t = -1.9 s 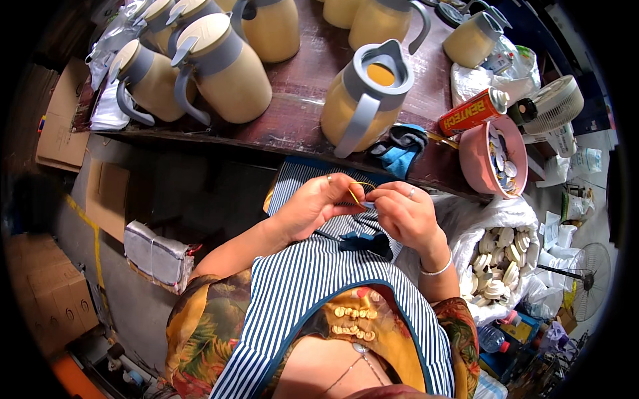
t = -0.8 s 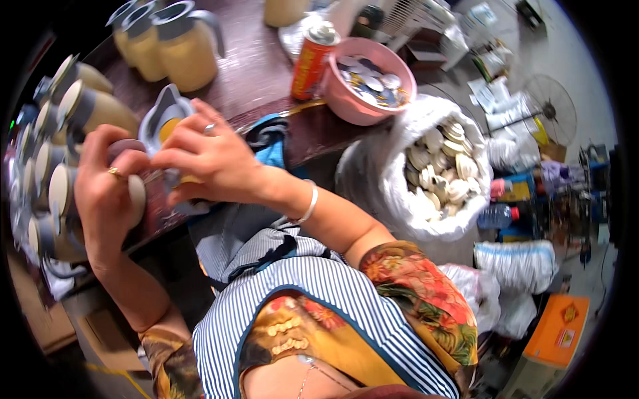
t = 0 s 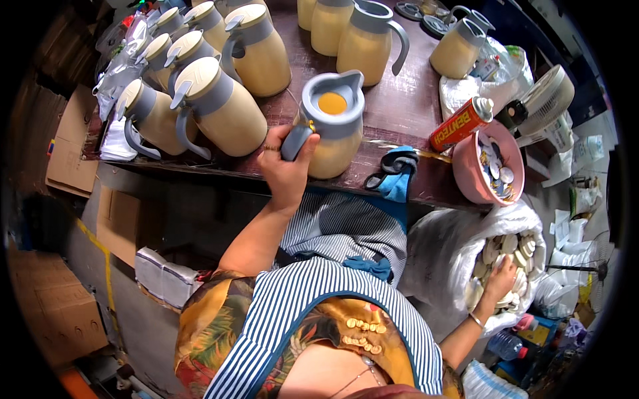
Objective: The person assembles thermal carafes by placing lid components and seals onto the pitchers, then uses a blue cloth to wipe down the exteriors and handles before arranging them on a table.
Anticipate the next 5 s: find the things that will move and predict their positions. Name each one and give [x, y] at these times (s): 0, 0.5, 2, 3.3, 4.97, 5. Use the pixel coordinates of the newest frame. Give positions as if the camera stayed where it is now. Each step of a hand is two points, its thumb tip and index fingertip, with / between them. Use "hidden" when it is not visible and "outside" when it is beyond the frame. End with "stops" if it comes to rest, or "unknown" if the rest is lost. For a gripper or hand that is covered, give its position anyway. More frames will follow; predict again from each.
cream carafe with grey handle: [329, 125] [310, 163] [312, 208] [281, 58] stops
cream carafe with grey handle: [365, 45] [365, 45] [365, 45] [365, 45] [345, 113] [345, 114]
cream carafe lid with grey lever: hidden [379, 170] [373, 197] [273, 20] stops
round blue and white tag with gold string: [331, 132] [317, 168] [332, 156] [251, 46] stops
blue and dark grey cloth: [394, 174] [394, 174] [394, 174] [394, 174] [387, 130] [383, 129]
left hand: [318, 142]/[296, 131] [338, 199]/[323, 176] [327, 197]/[330, 165] [357, 138]/[343, 74] [360, 85]/[360, 85] [360, 85]/[360, 86]
right hand: [496, 266]/[509, 252] [366, 230]/[333, 143] [376, 240]/[343, 242] [425, 158]/[431, 142] [369, 99]/[369, 76] [369, 100]/[369, 76]

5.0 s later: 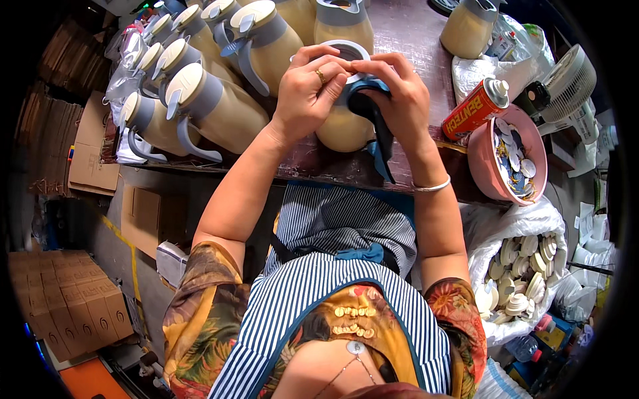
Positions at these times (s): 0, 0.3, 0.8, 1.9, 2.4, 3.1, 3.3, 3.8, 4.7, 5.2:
cream carafe with grey handle: [344, 105] [341, 103] [334, 98] [333, 100] [332, 101] [332, 99] [339, 99] [334, 102] [287, 114] [305, 187]
blue and dark grey cloth: [375, 122] [360, 128] [354, 132] [349, 133] [344, 139] [411, 131] [415, 145] [393, 154] stops
left hand: [345, 75]/[348, 75] [344, 75]/[347, 75] [343, 77]/[350, 74] [344, 71]/[349, 75] [347, 70]/[351, 71] [317, 92]/[307, 61] [289, 91]/[281, 70] [252, 106]/[261, 99] [274, 111]/[289, 110] [286, 194]/[267, 191]
right hand: [362, 89]/[355, 63] [360, 91]/[354, 66] [358, 95]/[355, 65] [350, 100]/[353, 77] [345, 98]/[348, 79] [480, 107]/[467, 95] [463, 124]/[462, 116] [388, 141]/[399, 110] [530, 245]/[544, 237] [410, 219]/[358, 189]

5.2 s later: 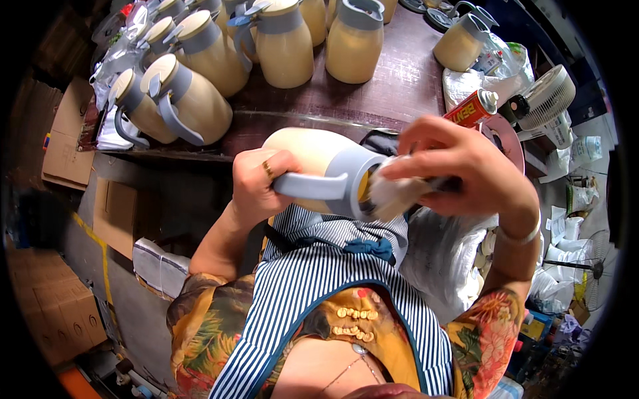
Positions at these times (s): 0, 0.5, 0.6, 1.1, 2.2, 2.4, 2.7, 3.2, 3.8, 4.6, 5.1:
cream carafe with grey handle: [321, 172] [319, 185] [324, 162] [305, 133] [338, 101] [338, 101] [338, 101] [338, 101] [336, 103] [256, 78] [256, 78]
cream carafe with grey handle: [354, 42] [354, 42] [354, 42] [354, 42] [354, 42] [354, 42] [354, 42] [354, 42] [354, 42] [362, 63] [361, 84]
cream carafe lid with grey lever: [397, 190] [377, 174] [385, 148] [372, 121] [344, 64] [344, 64] [344, 64] [344, 64] [335, 67] [239, 44] [239, 44]
round blue and white tag with gold string: hidden hidden hidden hidden hidden [524, 153] [420, 193] [355, 168] hidden hidden hidden
left hand: [310, 175]/[292, 171] [318, 187]/[301, 174] [347, 190]/[317, 177] [362, 168]/[332, 154] [311, 160]/[305, 140] [317, 190]/[310, 166] [393, 189]/[400, 178] [292, 158]/[291, 155] [305, 103]/[324, 100] [259, 94]/[215, 77] [398, 127]/[396, 111]
right hand: [432, 195]/[398, 165] [372, 215]/[352, 164] [363, 187]/[374, 118] [361, 114]/[361, 75] [495, 161]/[498, 160] [527, 152]/[523, 150] [433, 187]/[424, 185] [365, 162]/[357, 163] [322, 139]/[335, 83] [388, 56]/[382, 44] [400, 72]/[384, 53]

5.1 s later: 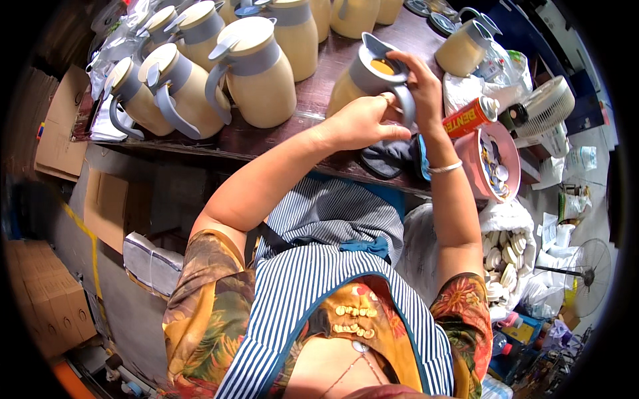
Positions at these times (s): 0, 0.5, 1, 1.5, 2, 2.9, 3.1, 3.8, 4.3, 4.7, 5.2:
cream carafe with grey handle: [366, 85] [337, 79] [343, 98] [337, 98] [337, 98] [326, 98] [332, 90] [370, 150] [322, 154] [335, 159] [334, 112]
cream carafe lid with grey lever: hidden hidden hidden hidden hidden hidden hidden [484, 185] [396, 154] [397, 136] [396, 73]
round blue and white tag with gold string: hidden hidden [496, 171] [470, 183] [363, 177] [299, 82] [306, 92] [336, 134] [320, 138] [338, 115] [356, 94]
left hand: [403, 130]/[400, 114] [343, 51]/[347, 67] [340, 132]/[340, 141] [410, 184]/[411, 138] [304, 169]/[310, 170] [296, 55]/[310, 47] [298, 95]/[287, 75] [355, 164]/[344, 146] [346, 175]/[328, 155] [368, 151]/[365, 127] [386, 125]/[382, 117]
right hand: [406, 75]/[391, 55] [497, 151]/[500, 145] [508, 165]/[508, 160] [492, 168]/[491, 160] [356, 179]/[358, 167] [290, 103]/[309, 75] [346, 121]/[386, 86] [507, 199]/[522, 166] [381, 189]/[374, 120] [379, 115]/[375, 77] [376, 50]/[377, 38]

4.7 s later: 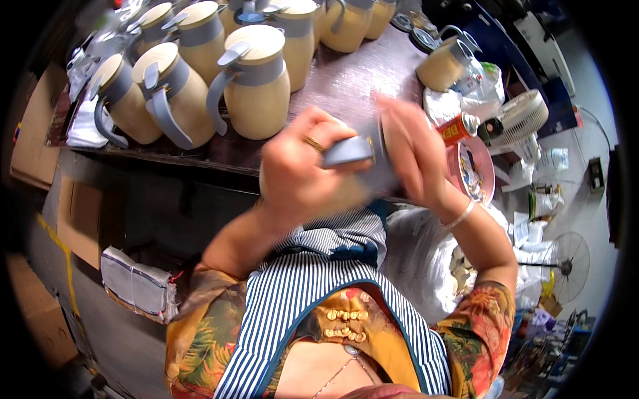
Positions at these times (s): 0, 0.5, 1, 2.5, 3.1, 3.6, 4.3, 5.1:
cream carafe with grey handle: [334, 170] [326, 123] [353, 119] [352, 102] stops
cream carafe lid with grey lever: [395, 150] [387, 89] [347, 79] [369, 70] stops
round blue and white tag with gold string: [341, 129] [355, 108] [332, 123] hidden hidden hidden hidden hidden
blue and dark grey cloth: [391, 167] [391, 167] [391, 167] [380, 158] [378, 152] [373, 153] [370, 151] [348, 181]
orange Bentech spray can: [456, 130] [456, 130] [456, 130] [446, 134] [392, 195] [389, 202] [389, 197] [442, 127]
left hand: [370, 163]/[372, 142] [379, 138]/[378, 131] [348, 133]/[357, 129] [368, 142]/[373, 139] [392, 158]/[397, 150] [386, 156]/[392, 150] [381, 153]/[390, 150] [333, 175]/[327, 162]
right hand: [384, 131]/[379, 95] [372, 67]/[370, 54] [357, 69]/[350, 59] [450, 120]/[479, 114] [383, 181]/[399, 151] [383, 183]/[393, 153] [380, 178]/[390, 148] [355, 173]/[358, 167]

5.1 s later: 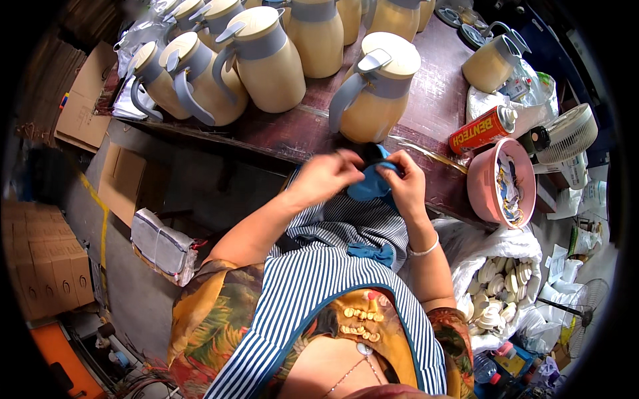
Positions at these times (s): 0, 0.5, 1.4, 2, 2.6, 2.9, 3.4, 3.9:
cream carafe with grey handle: [316, 38] [316, 38] [316, 38] [336, 20] [355, 25] [369, 26] [395, 29] [395, 29]
cream carafe with grey handle: [377, 92] [392, 92] [339, 79] [322, 93] stops
cream carafe with grey handle: [396, 17] [396, 17] [396, 17] [396, 17] [396, 17] [396, 17] [426, 34] [437, 57]
cream carafe lid with grey lever: [389, 55] [383, 33] [338, 50] [327, 49] stops
blue and dark grey cloth: [371, 177] [395, 160] [417, 163] [386, 93] [344, 70] [347, 73] [411, 88] [411, 102]
left hand: [353, 167]/[352, 153] [408, 77]/[414, 92] [366, 118]/[365, 123] [350, 8]/outside [371, 23]/[376, 10] [368, 27]/[378, 16] [423, 15]/outside [448, 55]/[475, 54]
right hand: [380, 169]/[384, 163] [406, 149]/[410, 143] [441, 136]/[444, 139] [395, 61]/[398, 61] [373, 54]/[372, 53] [370, 51]/[370, 51] [439, 84]/[439, 86] [448, 108]/[447, 108]

